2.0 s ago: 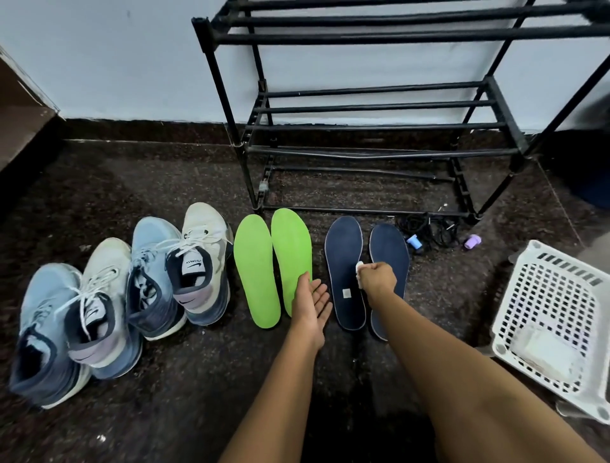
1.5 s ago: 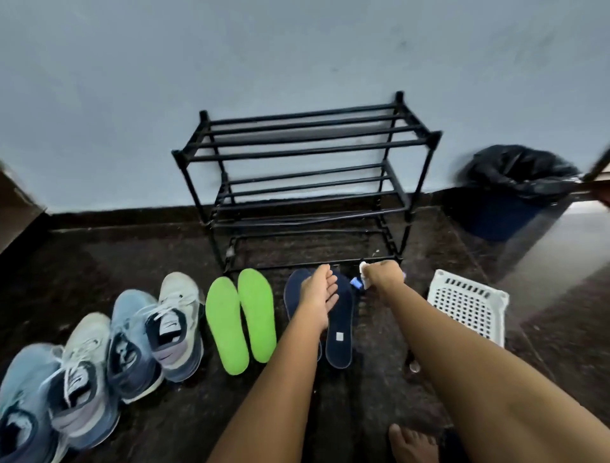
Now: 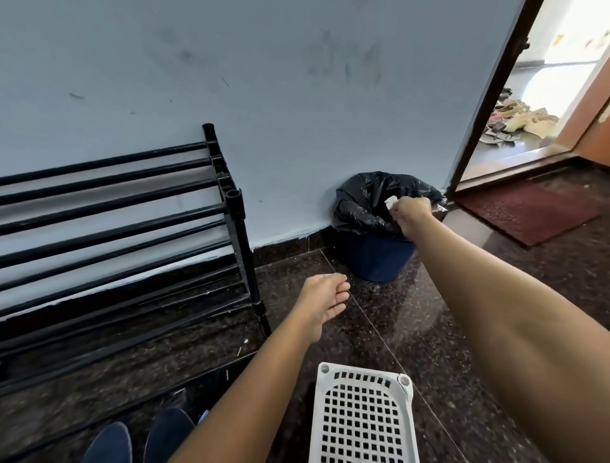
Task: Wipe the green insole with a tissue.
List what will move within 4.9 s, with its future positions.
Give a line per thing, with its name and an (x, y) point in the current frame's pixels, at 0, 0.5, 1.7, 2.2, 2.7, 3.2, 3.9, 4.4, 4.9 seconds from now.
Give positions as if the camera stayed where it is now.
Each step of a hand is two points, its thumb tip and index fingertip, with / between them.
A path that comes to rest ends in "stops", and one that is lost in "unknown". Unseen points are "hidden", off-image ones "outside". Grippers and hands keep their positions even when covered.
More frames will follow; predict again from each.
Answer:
left hand: (345, 276)/(348, 279) (350, 286)/(352, 287) outside outside outside outside outside unknown

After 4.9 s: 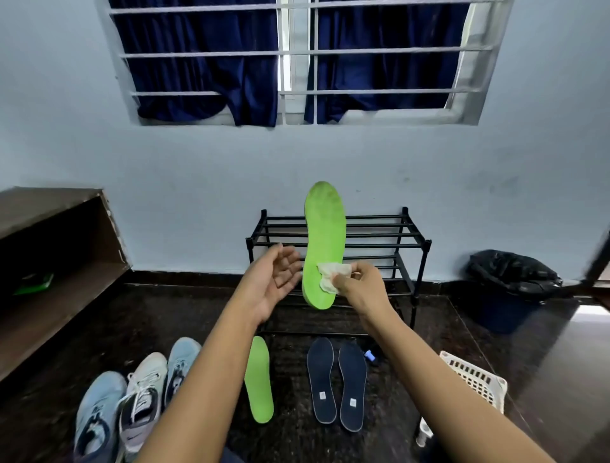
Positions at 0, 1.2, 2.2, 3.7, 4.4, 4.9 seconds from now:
folded white tissue: (333, 276) (267, 292) (271, 289) (285, 288) (299, 270) (294, 278)
green insole: (324, 243) (268, 233) (259, 221) (272, 225) (284, 226) (282, 224)
left hand: (284, 248)/(295, 252) (252, 235)/(306, 253) (248, 225)/(295, 244) (266, 232)/(308, 251) (295, 231)/(318, 255) (284, 232)/(318, 251)
right hand: (332, 278)/(338, 273) (285, 300)/(273, 295) (281, 290)/(269, 285) (294, 289)/(287, 285) (303, 273)/(301, 268) (299, 282)/(295, 276)

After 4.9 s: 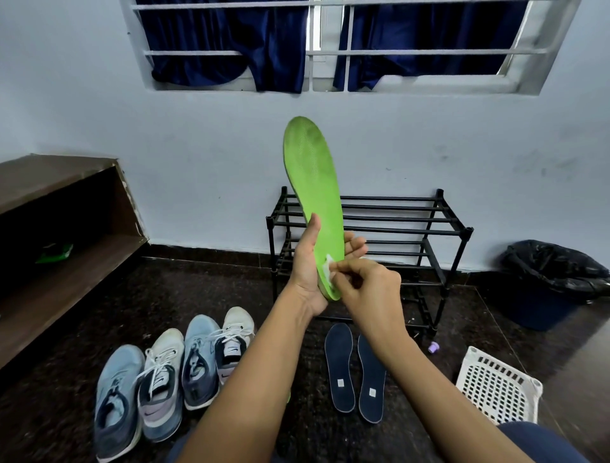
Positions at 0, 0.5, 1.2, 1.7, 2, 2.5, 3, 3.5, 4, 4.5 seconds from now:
folded white tissue: (328, 268) (318, 281) (323, 285) (321, 284) (321, 286) (327, 284) (332, 286) (324, 286) stops
green insole: (319, 205) (316, 210) (322, 223) (323, 221) (317, 221) (328, 221) (344, 230) (336, 229) (331, 226) (327, 225)
left hand: (319, 214)/(356, 238) (318, 215)/(350, 239) (328, 225)/(356, 252) (324, 220)/(354, 249) (317, 216)/(350, 240) (324, 225)/(360, 246) (336, 229)/(375, 256) (330, 227)/(368, 257) (324, 224)/(363, 251) (320, 224)/(360, 248)
right hand: (334, 273)/(329, 266) (324, 283)/(318, 278) (327, 284)/(320, 279) (328, 285)/(320, 279) (329, 290)/(321, 284) (336, 287)/(326, 281) (338, 290)/(331, 286) (329, 292)/(323, 288) stops

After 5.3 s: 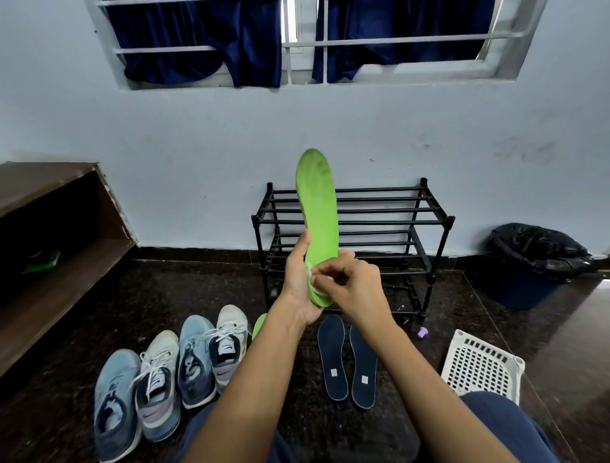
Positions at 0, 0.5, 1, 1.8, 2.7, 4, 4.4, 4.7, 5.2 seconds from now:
folded white tissue: (311, 275) (306, 280) (304, 293) (306, 288) (316, 276) (316, 281) (327, 268) (313, 283) (330, 264)
green insole: (320, 224) (317, 224) (313, 228) (307, 229) (307, 224) (314, 229) stops
left hand: (309, 228)/(351, 253) (309, 229)/(346, 255) (309, 230)/(341, 255) (303, 231)/(338, 258) (304, 231)/(340, 255) (326, 229)/(348, 254) (325, 237)/(345, 259) (322, 231)/(350, 246) (332, 234)/(348, 253)
right hand: (315, 280)/(310, 275) (310, 283)/(304, 277) (307, 294)/(301, 289) (312, 287)/(306, 285) (321, 279)/(316, 279) (322, 285)/(317, 282) (333, 273)/(327, 270) (317, 288)/(312, 284) (334, 269)/(329, 266)

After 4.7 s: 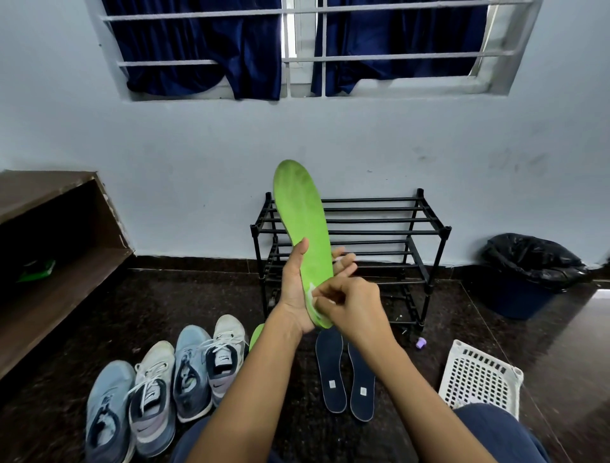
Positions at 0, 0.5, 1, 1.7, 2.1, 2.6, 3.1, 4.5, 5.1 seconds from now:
folded white tissue: (313, 293) (329, 274) (316, 288) (313, 287) (310, 291) (317, 282) (291, 318) (314, 298) (320, 279)
green insole: (308, 238) (312, 240) (301, 235) (306, 242) (308, 247) (324, 253) (290, 255) (304, 248) (318, 252)
left hand: (322, 241)/(349, 256) (332, 244)/(347, 263) (322, 240)/(339, 248) (312, 242)/(339, 257) (310, 243)/(341, 260) (327, 247)/(355, 270) (288, 236)/(320, 253) (298, 239)/(337, 258) (319, 245)/(350, 266)
right hand: (317, 298)/(312, 294) (333, 279)/(328, 276) (320, 293)/(316, 289) (319, 293)/(312, 291) (316, 298)/(310, 292) (323, 286)/(317, 281) (296, 316)/(290, 316) (320, 302)/(316, 302) (326, 285)/(320, 279)

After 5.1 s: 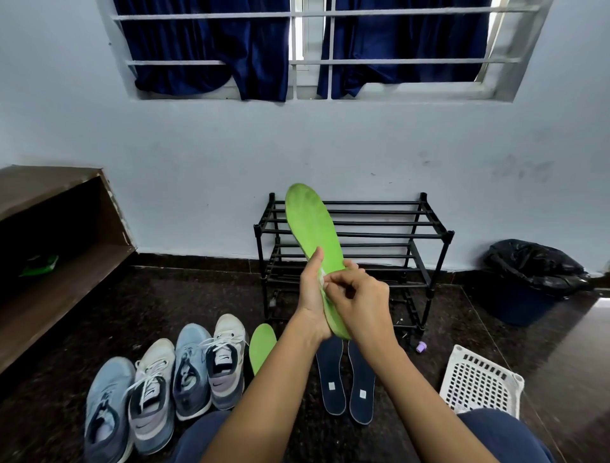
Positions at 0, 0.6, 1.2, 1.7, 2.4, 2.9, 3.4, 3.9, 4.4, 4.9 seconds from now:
folded white tissue: (323, 279) (310, 291) (320, 291) (331, 276) (326, 279) (320, 292) (336, 279) (330, 276) (324, 299) (339, 276)
green insole: (322, 252) (310, 253) (306, 239) (324, 244) (321, 247) (306, 248) (320, 248) (327, 253) (304, 245) (324, 248)
left hand: (323, 245)/(354, 266) (309, 238)/(340, 255) (307, 229)/(339, 247) (327, 237)/(353, 262) (326, 238)/(349, 263) (313, 233)/(338, 252) (323, 236)/(348, 258) (327, 244)/(356, 266) (303, 233)/(334, 250) (324, 236)/(351, 259)
right hand: (329, 285)/(323, 279) (318, 295)/(312, 290) (327, 292)/(320, 292) (336, 278)/(331, 277) (332, 282)/(326, 279) (325, 294)/(322, 294) (341, 281)/(337, 279) (336, 281)/(330, 276) (328, 300)/(326, 301) (345, 278)/(339, 276)

